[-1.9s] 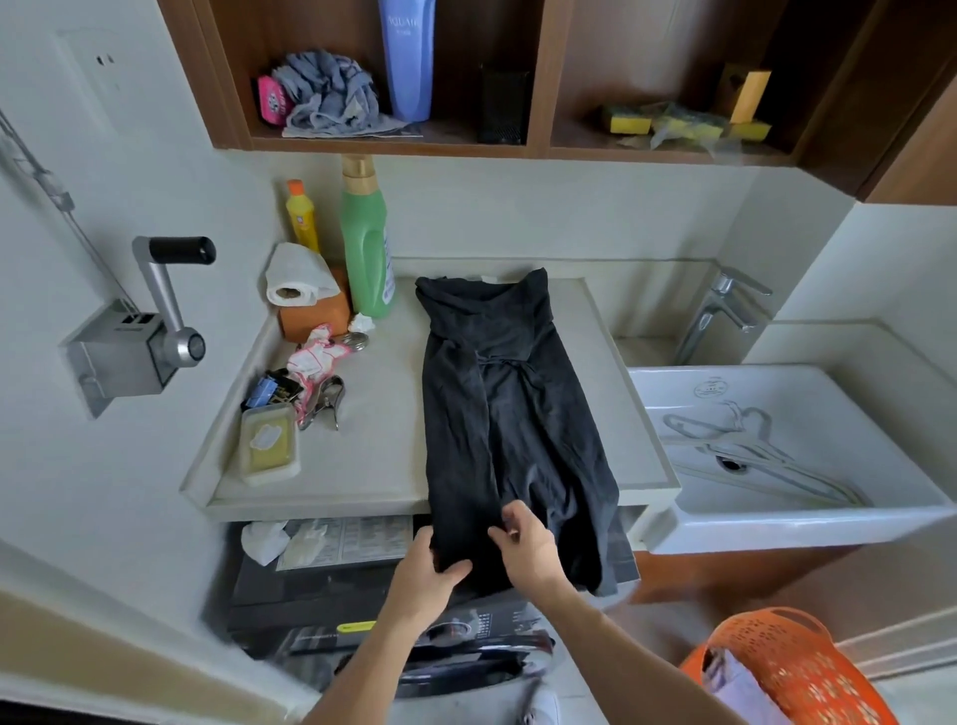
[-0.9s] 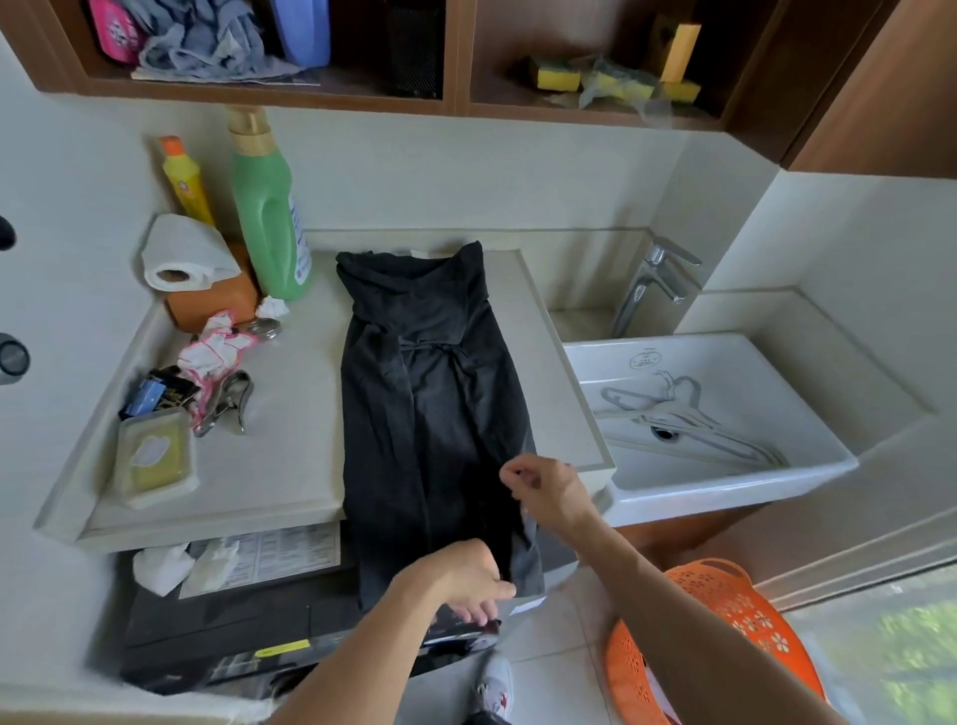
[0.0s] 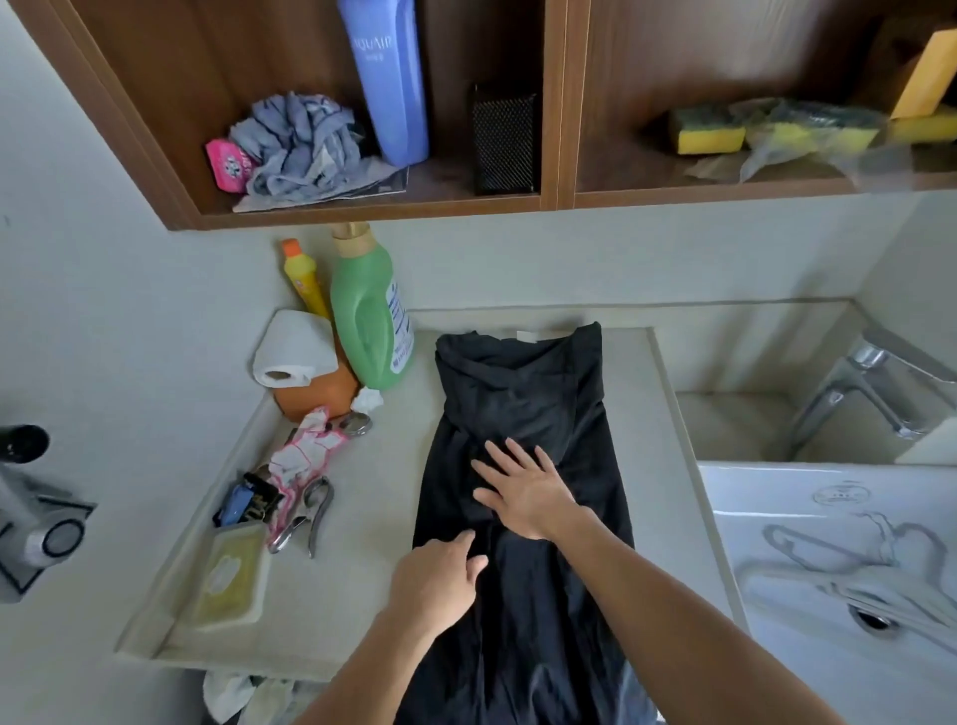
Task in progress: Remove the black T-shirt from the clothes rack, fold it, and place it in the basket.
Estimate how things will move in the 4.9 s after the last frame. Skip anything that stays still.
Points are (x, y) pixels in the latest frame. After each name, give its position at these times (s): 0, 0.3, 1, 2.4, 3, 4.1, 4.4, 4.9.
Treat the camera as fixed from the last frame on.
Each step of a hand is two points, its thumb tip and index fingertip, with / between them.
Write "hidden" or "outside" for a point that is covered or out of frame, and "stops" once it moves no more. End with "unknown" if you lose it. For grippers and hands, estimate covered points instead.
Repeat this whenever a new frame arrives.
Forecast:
black T-shirt: (523, 516) (520, 490) (524, 446) (527, 509) (531, 506) (542, 536) (540, 532) (545, 539)
left hand: (480, 546)/(471, 522) (467, 473)/(467, 455) (469, 340)/(453, 333) (445, 447)/(429, 440) (466, 422)/(433, 398) (455, 428)/(430, 432) (467, 420)/(461, 428) (461, 444)/(427, 394)
right hand: (480, 486)/(476, 452) (499, 484)/(483, 457) (582, 343)/(605, 328) (614, 451)/(628, 439) (601, 414)/(622, 377) (609, 413)/(632, 417) (589, 413)/(606, 409) (596, 427)/(623, 389)

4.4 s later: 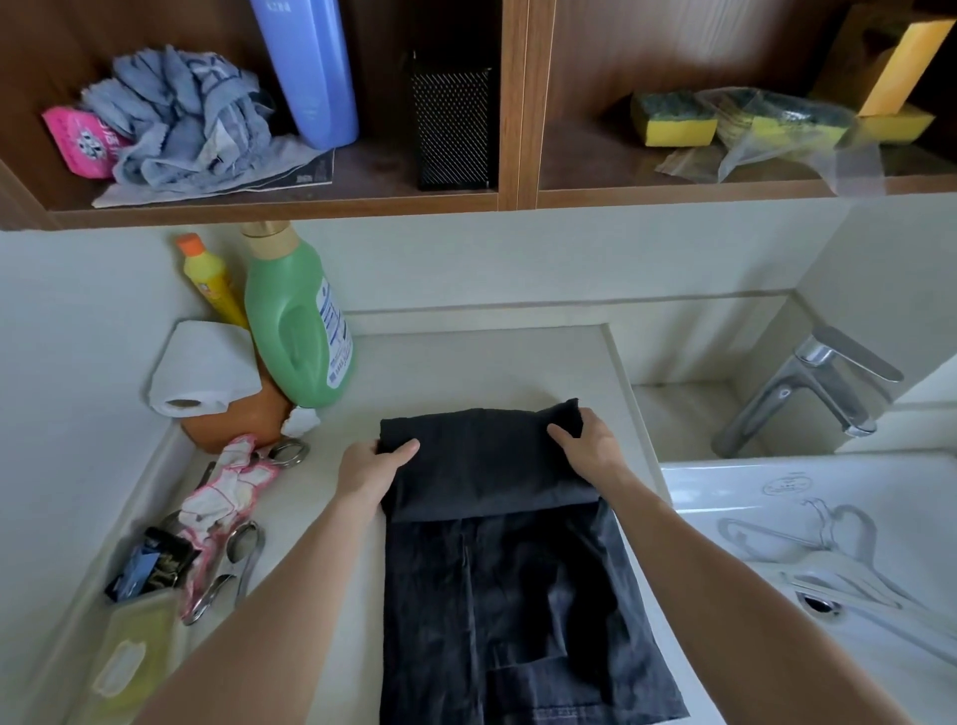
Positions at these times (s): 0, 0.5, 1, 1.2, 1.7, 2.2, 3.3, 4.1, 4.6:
black T-shirt: (505, 561) (511, 566) (508, 507) (512, 500) (515, 517) (512, 528) (509, 509) (517, 640) outside
left hand: (419, 442)/(412, 451) (413, 468)/(371, 412) (407, 423)/(391, 401) (402, 442)/(394, 415) (446, 442)/(432, 420) (455, 482)/(430, 449) (426, 452)/(417, 484) (427, 625)/(409, 606) (531, 657)/(534, 628)
right hand: (551, 425)/(568, 418) (558, 438)/(584, 395) (582, 403)/(579, 380) (601, 407)/(589, 394) (581, 418)/(587, 404) (554, 441)/(568, 428) (605, 399)/(591, 441) (585, 573)/(604, 562) outside

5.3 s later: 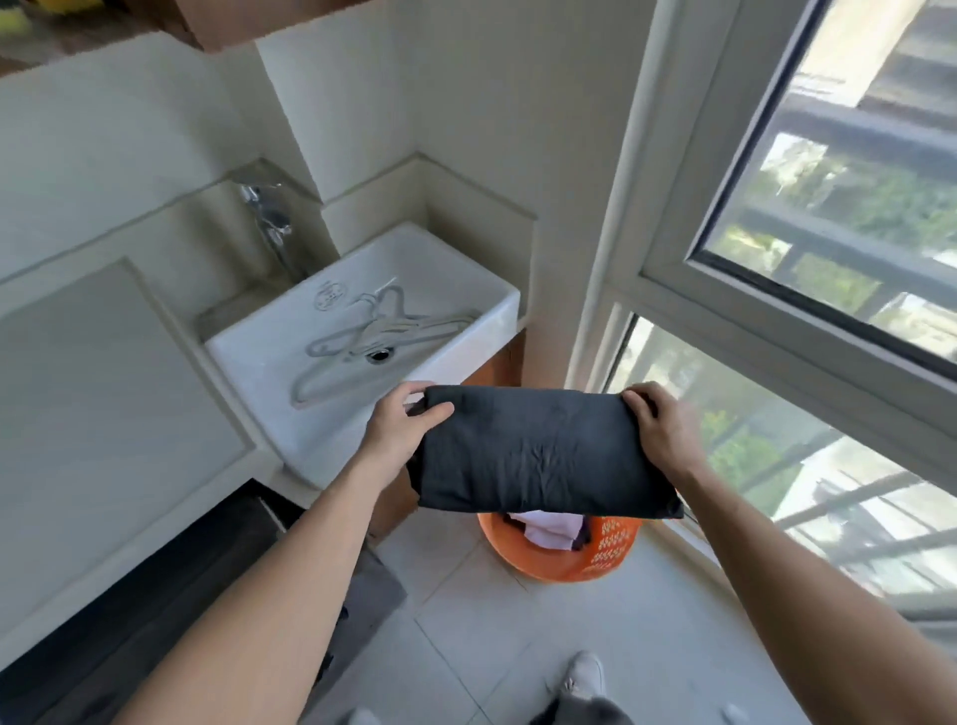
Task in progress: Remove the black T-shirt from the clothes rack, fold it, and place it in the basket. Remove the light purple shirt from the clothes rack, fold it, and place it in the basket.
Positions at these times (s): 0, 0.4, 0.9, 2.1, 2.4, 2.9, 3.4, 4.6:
black T-shirt: (538, 451) (597, 445) (554, 489) (549, 494) (561, 505) stops
left hand: (452, 405)/(441, 387) (521, 406)/(513, 399) (519, 467)/(515, 461) (533, 483)/(530, 471) (557, 449)/(563, 444) (692, 398)/(699, 396) outside unknown
right hand: (630, 394)/(621, 399) (679, 420)/(669, 413) (597, 485)/(589, 478) (570, 495)/(569, 485) (601, 462)/(590, 460) (744, 431)/(719, 426) outside unknown

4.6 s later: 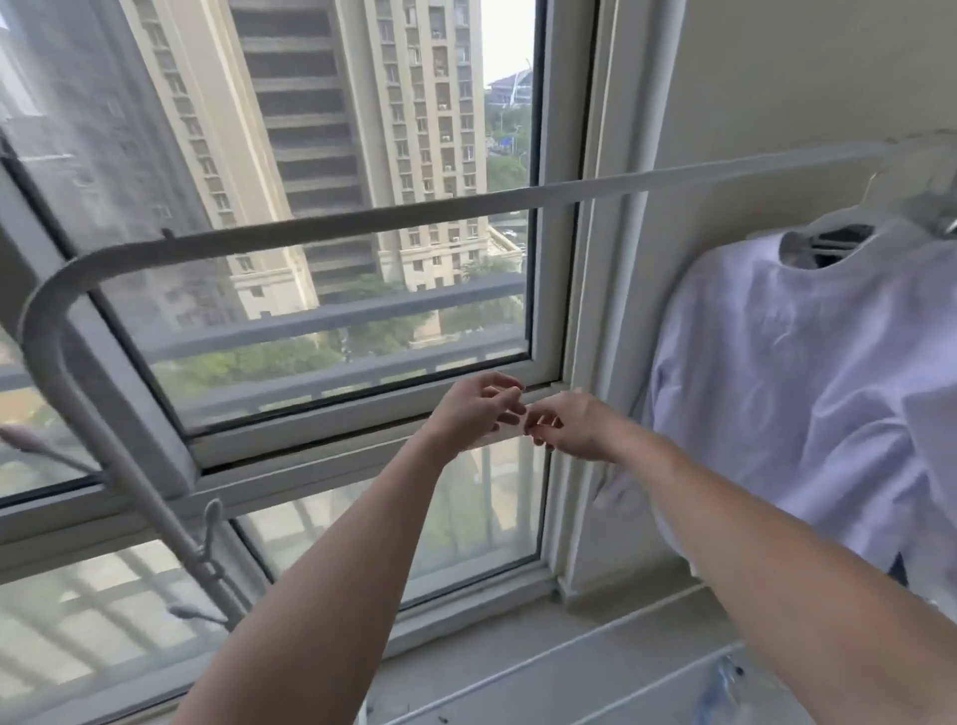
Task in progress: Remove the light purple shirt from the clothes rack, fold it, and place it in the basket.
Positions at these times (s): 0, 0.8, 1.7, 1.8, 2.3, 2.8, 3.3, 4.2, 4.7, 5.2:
light purple shirt: (800, 404) (892, 358) outside outside outside hidden hidden hidden hidden hidden
white plastic hanger with metal hook: (845, 227) (931, 184) (914, 212) (891, 257) (450, 641) hidden hidden hidden hidden hidden
left hand: (517, 390)/(522, 393) (757, 270)/(748, 230) (632, 291)/(627, 273) (583, 327)/(576, 313) (416, 630)/(385, 586) unknown
right hand: (537, 430)/(526, 436) (868, 222)/(855, 199) (737, 233)/(732, 240) (692, 268)/(677, 264) (337, 491)/(304, 507) outside unknown

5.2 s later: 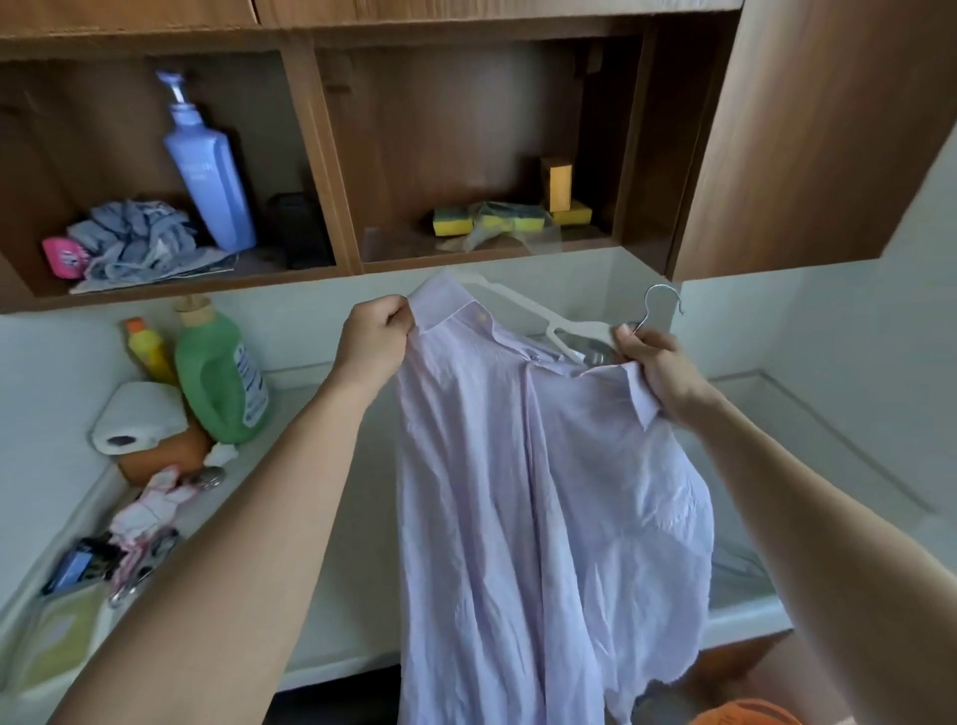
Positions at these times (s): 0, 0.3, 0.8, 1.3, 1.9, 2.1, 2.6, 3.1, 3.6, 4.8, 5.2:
light purple shirt: (538, 508) (514, 486) (471, 495) (426, 510) (431, 521) (427, 521) (432, 510) (444, 519) (439, 516) (470, 560) (453, 594)
white plastic hanger with metal hook: (591, 335) (556, 316) (516, 334) (462, 347) (477, 384) (475, 393) (470, 385) (503, 386) (573, 340) (564, 444) (596, 498)
left hand: (405, 312)/(411, 337) (376, 321)/(370, 337) (345, 331)/(365, 327) (384, 295)/(387, 319) (372, 309)/(379, 330) (368, 315)/(371, 336) (348, 307)/(359, 322) (399, 355)/(373, 367) (367, 349)/(354, 366) (394, 408)/(404, 402) (323, 443)/(354, 428)
right hand: (612, 324)/(610, 350) (579, 298)/(574, 329) (509, 325)/(515, 333) (419, 370)/(420, 362) (437, 384)/(426, 395) (437, 393)/(415, 392) (422, 381)/(422, 384) (462, 382)/(428, 372) (530, 276)/(523, 285) (493, 438)/(494, 432) (460, 486)/(462, 481)

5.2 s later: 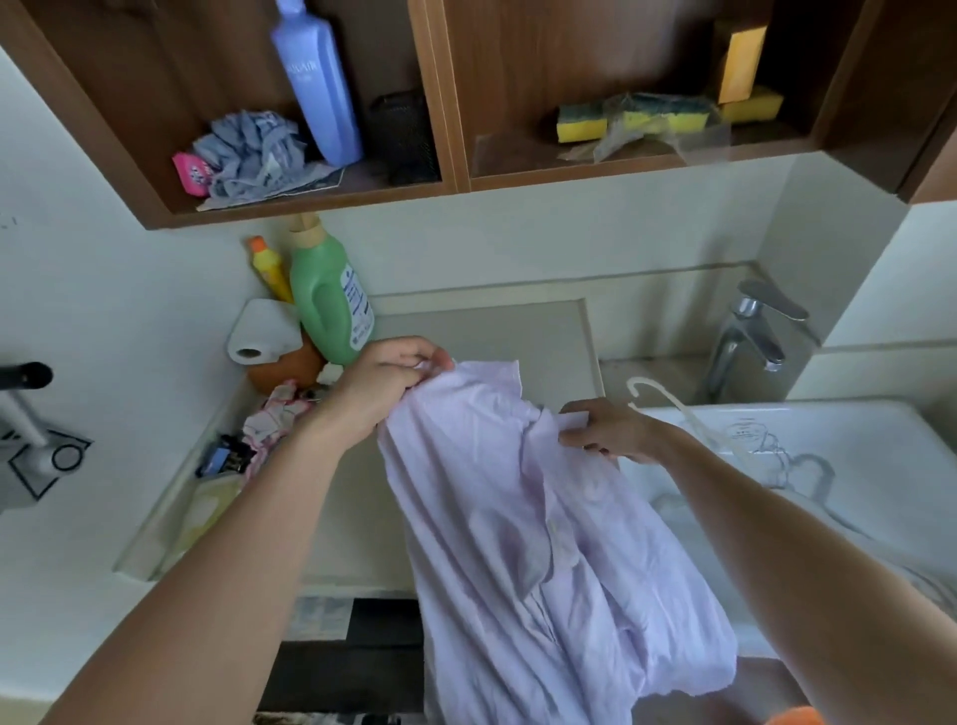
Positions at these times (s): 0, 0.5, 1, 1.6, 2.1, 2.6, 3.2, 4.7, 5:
light purple shirt: (546, 561) (437, 675) outside outside (192, 686) (382, 527) (396, 537) (454, 420) (466, 392)
left hand: (418, 383)/(451, 372) (305, 442)/(293, 449) (251, 566)/(263, 572) (245, 521)/(227, 514) outside (255, 313)/(276, 296) (310, 354)/(332, 320) (402, 306)/(374, 306) (423, 281)/(418, 288)
right hand: (561, 443)/(564, 437) (417, 498)/(445, 488) (399, 591)/(437, 572) (417, 440)/(358, 433) (120, 65)/(338, 168) (512, 338)/(505, 321) (497, 296)/(453, 285) (511, 289)/(496, 293) (515, 273)/(509, 269)

